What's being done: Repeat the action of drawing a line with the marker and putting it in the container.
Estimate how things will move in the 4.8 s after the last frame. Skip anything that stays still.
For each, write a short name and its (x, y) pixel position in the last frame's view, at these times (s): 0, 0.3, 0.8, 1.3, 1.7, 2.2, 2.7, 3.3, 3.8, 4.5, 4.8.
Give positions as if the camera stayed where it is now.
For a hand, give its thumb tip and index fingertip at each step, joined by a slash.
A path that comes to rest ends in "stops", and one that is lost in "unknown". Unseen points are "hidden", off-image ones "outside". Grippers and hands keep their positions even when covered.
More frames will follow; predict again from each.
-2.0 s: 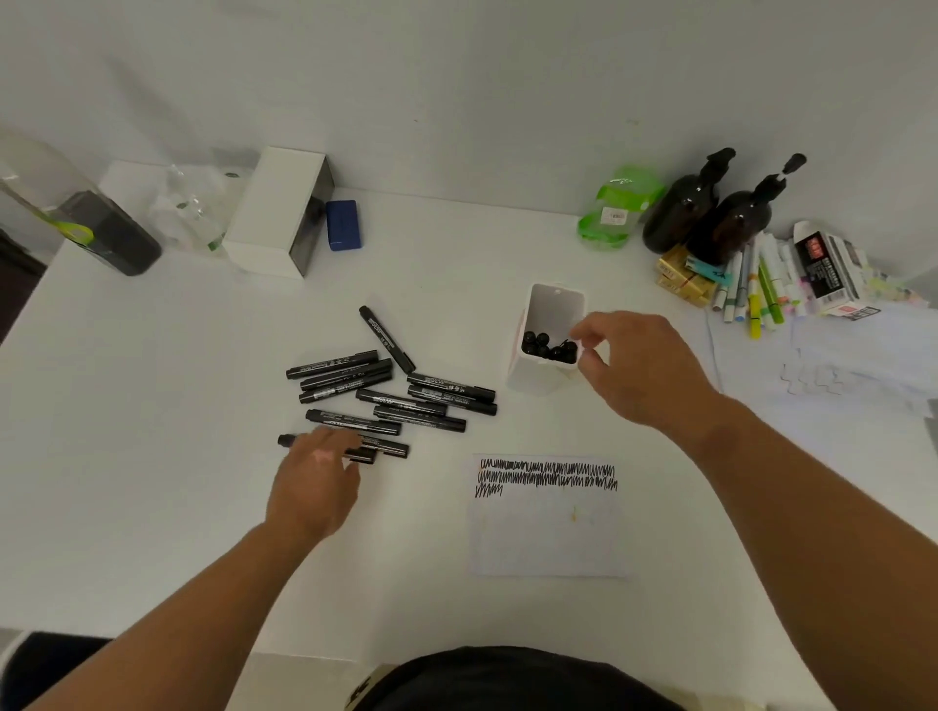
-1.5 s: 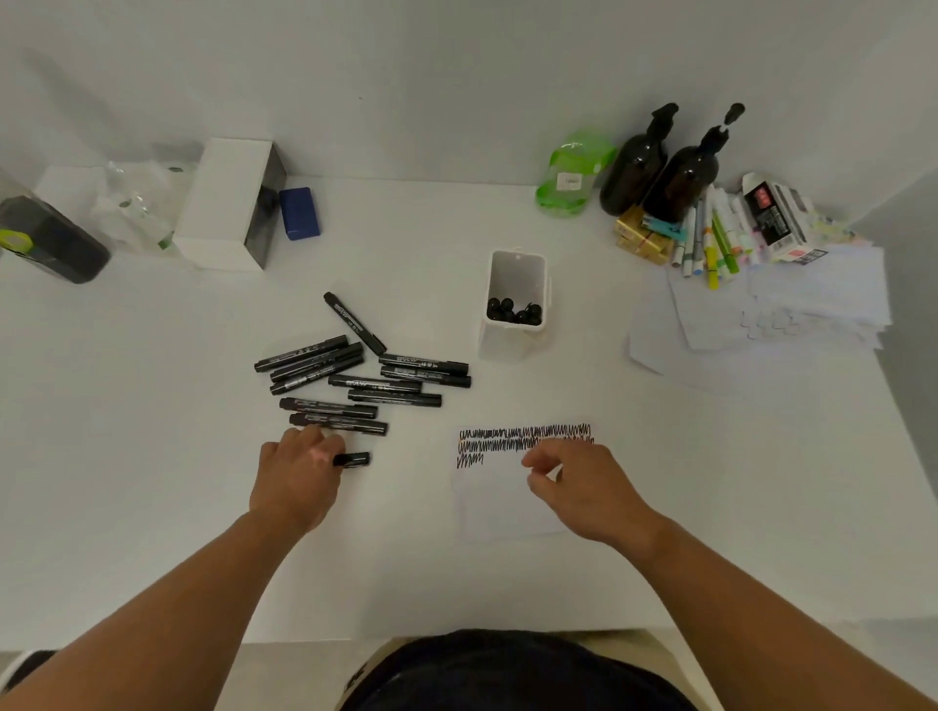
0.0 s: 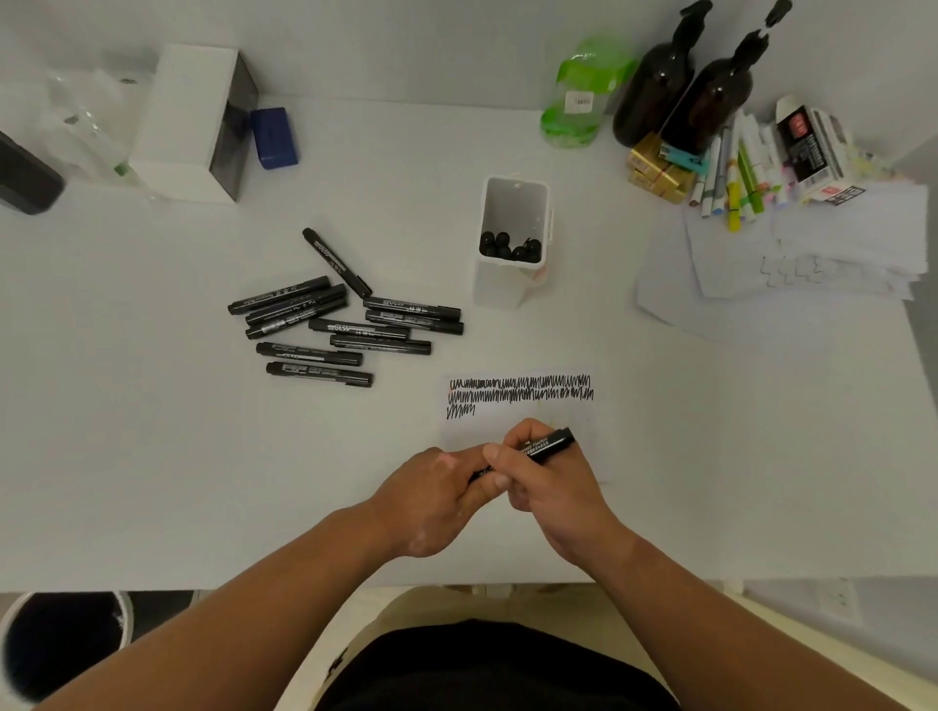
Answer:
black permanent marker: (525, 453) (552, 418) (517, 414) (518, 413) (522, 416) (555, 406) (523, 425) (544, 399) (584, 373) (565, 308) (447, 309)
left hand: (507, 470)/(509, 473) (489, 460)/(473, 420) (461, 441)/(444, 389) (460, 439)/(443, 388) (461, 441)/(444, 388) (437, 429)/(432, 377) (430, 466)/(429, 439) (465, 393)/(475, 407) (489, 352)/(486, 389) (546, 331)/(532, 328) (468, 331)/(474, 313)
right hand: (487, 450)/(506, 465) (526, 408)/(526, 411) (493, 416)/(493, 407) (496, 416)/(494, 404) (498, 418)/(497, 408) (525, 403)/(538, 399) (521, 405)/(518, 412) (536, 401)/(523, 389) (545, 391)/(562, 381) (556, 340)/(565, 352) (471, 324)/(468, 296)

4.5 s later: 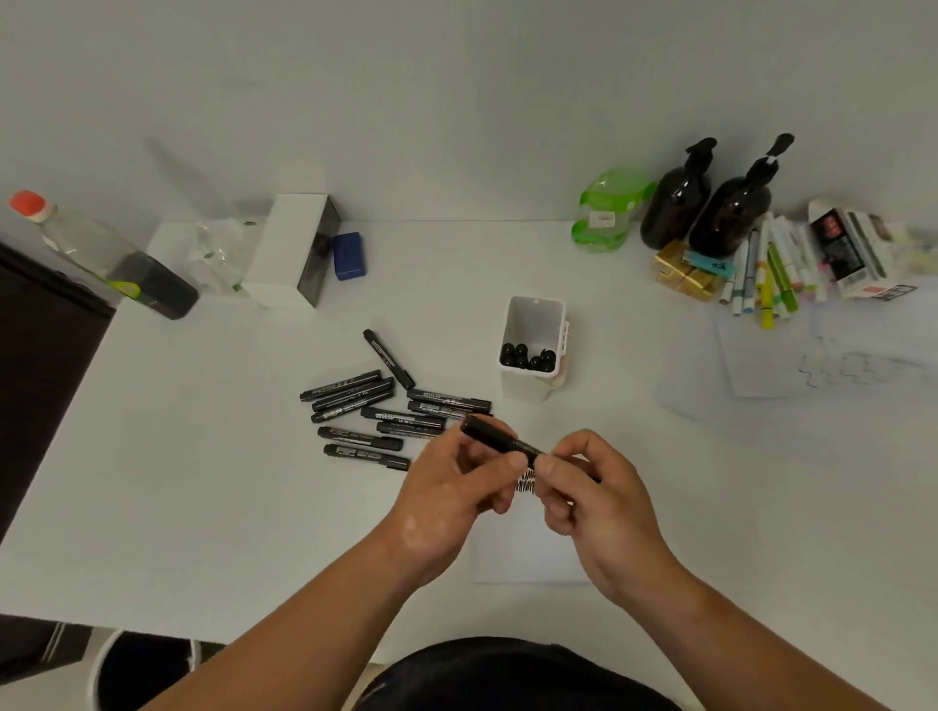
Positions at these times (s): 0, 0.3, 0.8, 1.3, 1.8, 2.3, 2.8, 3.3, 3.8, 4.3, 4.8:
black permanent marker: (522, 450) (457, 444) (527, 292) (516, 339) hidden hidden hidden hidden hidden hidden hidden
black permanent marker: (366, 456) (366, 456) (366, 456) (366, 456) (370, 454) (411, 469) (482, 527) (530, 529) (573, 496) (540, 496) (541, 501)
left hand: (525, 455)/(518, 448) (470, 443)/(477, 427) (427, 431)/(428, 409) (401, 470)/(405, 459) (370, 478)/(377, 458) (410, 476)/(417, 460) (452, 535)/(463, 522) (503, 543)/(504, 543) (486, 523)/(478, 463) (469, 524)/(461, 464) (469, 525)/(461, 465)
right hand: (537, 461)/(547, 471) (469, 441)/(468, 417) (530, 277)/(534, 273) (515, 326)/(515, 327) (525, 327)/(519, 327) (517, 538)/(510, 532) (495, 536)/(491, 523) (491, 529)/(501, 533) (539, 496)/(538, 488) (508, 498)/(505, 488) (509, 504)/(507, 495)

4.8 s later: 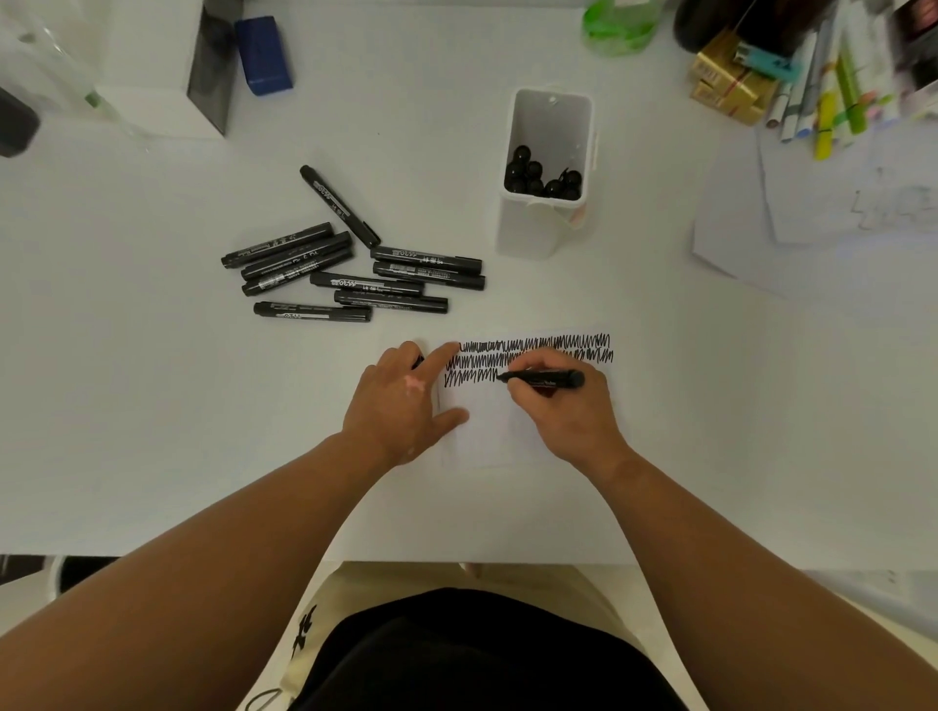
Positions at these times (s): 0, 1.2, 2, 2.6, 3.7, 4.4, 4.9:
black permanent marker: (544, 378) (578, 367) (528, 355) (558, 311) (536, 251) (541, 151) hidden
left hand: (464, 410)/(449, 342) (435, 415)/(434, 381) (449, 282)/(474, 342) (464, 276)/(466, 327) (492, 315)/(492, 264) (395, 340)/(397, 332) (364, 357)/(369, 353)
right hand: (513, 382)/(512, 372) (564, 362)/(563, 362) (524, 364)/(522, 347) (550, 332)/(552, 304) (543, 249)/(544, 238) (564, 140)/(548, 149) (572, 144)/(554, 146)

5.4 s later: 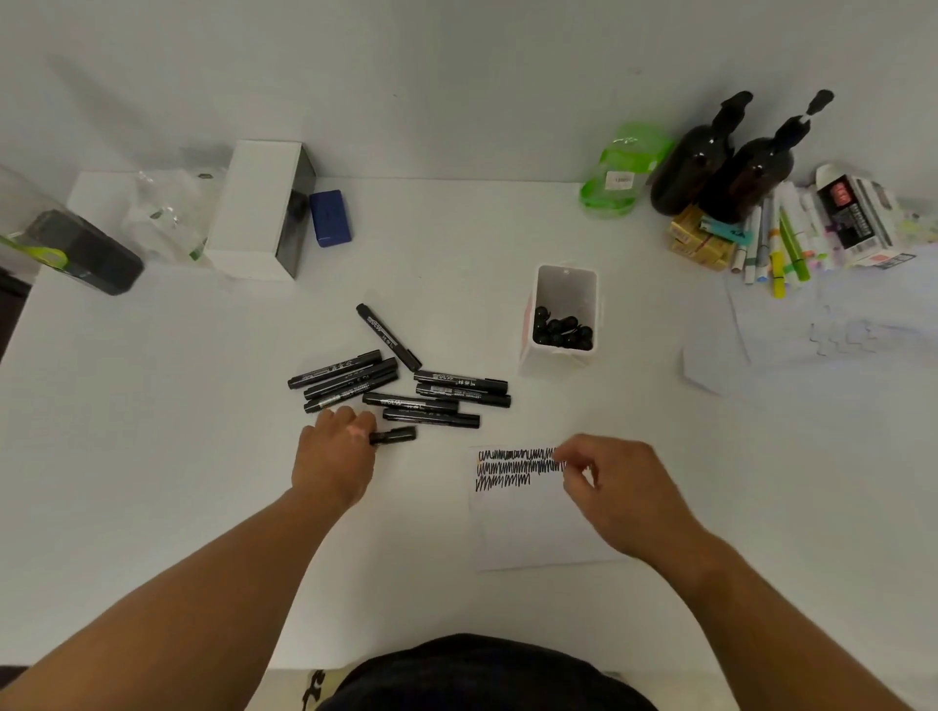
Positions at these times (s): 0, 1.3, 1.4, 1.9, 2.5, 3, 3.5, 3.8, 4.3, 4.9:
black permanent marker: (372, 437) (571, 508) (573, 509) (609, 478) (572, 488) (576, 490) (581, 489) (594, 487) (615, 493) (578, 494)
left hand: (367, 438)/(368, 428) (552, 517)/(550, 511) (549, 517)/(545, 508) (519, 508)/(505, 459) (508, 508)/(498, 453) (505, 511)/(496, 454) (507, 511)/(497, 455) (504, 511)/(498, 452) (479, 519)/(463, 489) (496, 515)/(503, 492)
right hand: (566, 465)/(550, 457) (533, 502)/(539, 513) (536, 505)/(544, 516) (589, 465)/(578, 464) (544, 486)/(544, 475) (548, 489)/(546, 480) (554, 488)/(551, 480) (562, 485)/(562, 478) (603, 482)/(588, 480) (574, 484)/(566, 485)

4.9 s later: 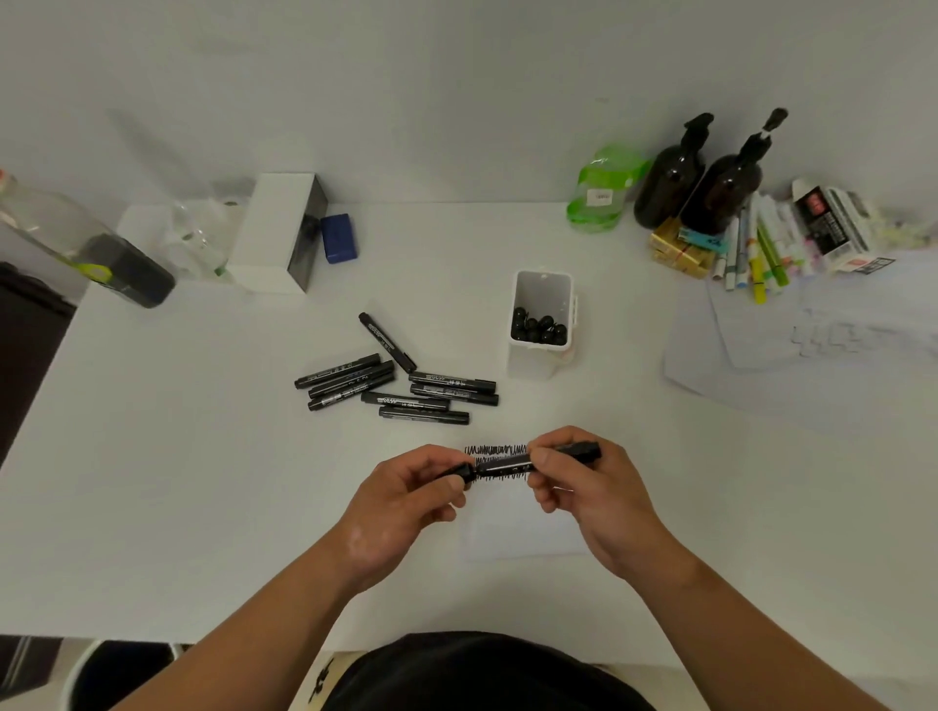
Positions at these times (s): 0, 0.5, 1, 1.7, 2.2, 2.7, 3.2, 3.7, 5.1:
black permanent marker: (533, 460) (501, 482) (504, 473) (493, 421) (498, 432) (593, 263) (538, 301) hidden hidden
black permanent marker: (424, 413) (424, 413) (424, 413) (424, 413) (424, 413) (424, 413) (424, 413) (426, 415) (515, 492)
left hand: (463, 483)/(474, 467) (453, 421)/(464, 469) (460, 415)/(460, 462) (493, 438)/(497, 426) (496, 447)/(498, 431) (453, 418)/(453, 414) (426, 440)/(428, 440) (402, 427)/(412, 407) (508, 496)/(512, 482)
right hand: (533, 453)/(526, 456) (497, 491)/(502, 475) (499, 476)/(510, 470) (504, 431)/(515, 441) (508, 420)/(507, 403) (602, 249)/(604, 245) (535, 294)/(532, 293) (542, 296)/(532, 295) (516, 501)/(512, 492)

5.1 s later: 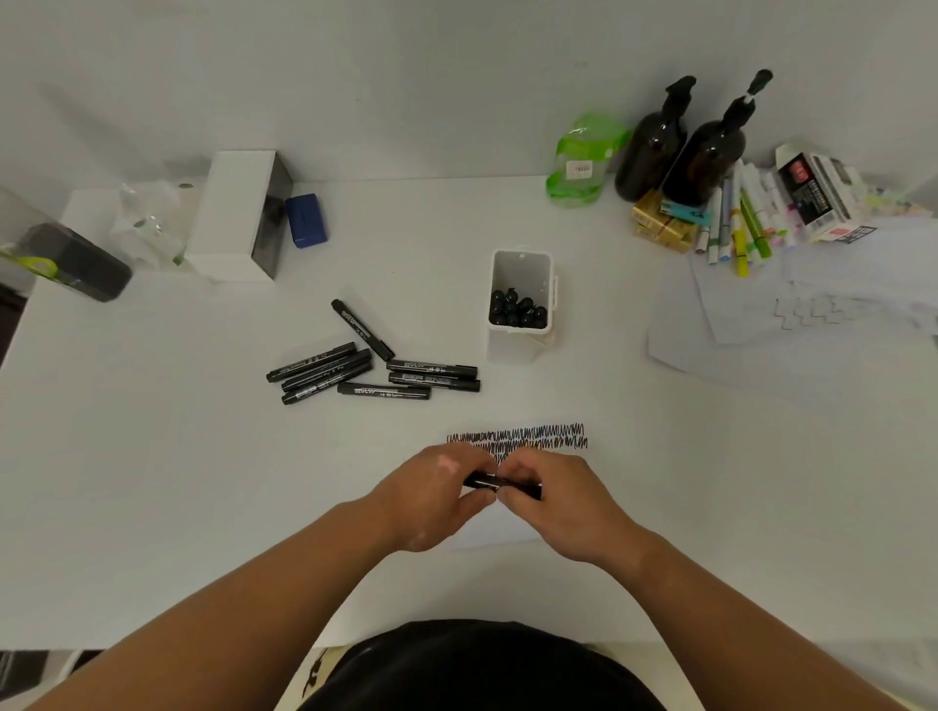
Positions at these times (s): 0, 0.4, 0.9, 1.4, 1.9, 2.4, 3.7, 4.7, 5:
black permanent marker: (498, 482) (531, 476) (535, 487) (563, 449) (550, 460) (555, 458) (583, 447) (508, 482) (506, 482)
left hand: (491, 487)/(495, 472) (513, 489)/(501, 503) (524, 500)/(511, 504) (487, 488)/(475, 435) (483, 490)/(472, 435) (482, 492)/(472, 436) (446, 479)/(432, 449) (464, 431)/(462, 481) (465, 430)/(467, 468)
right hand: (500, 490)/(495, 482) (506, 475)/(508, 478) (514, 490)/(520, 492) (533, 455)/(534, 447) (521, 462)/(522, 452) (527, 462)/(528, 453) (562, 445)/(556, 442) (501, 492)/(495, 464) (505, 494)/(496, 469)

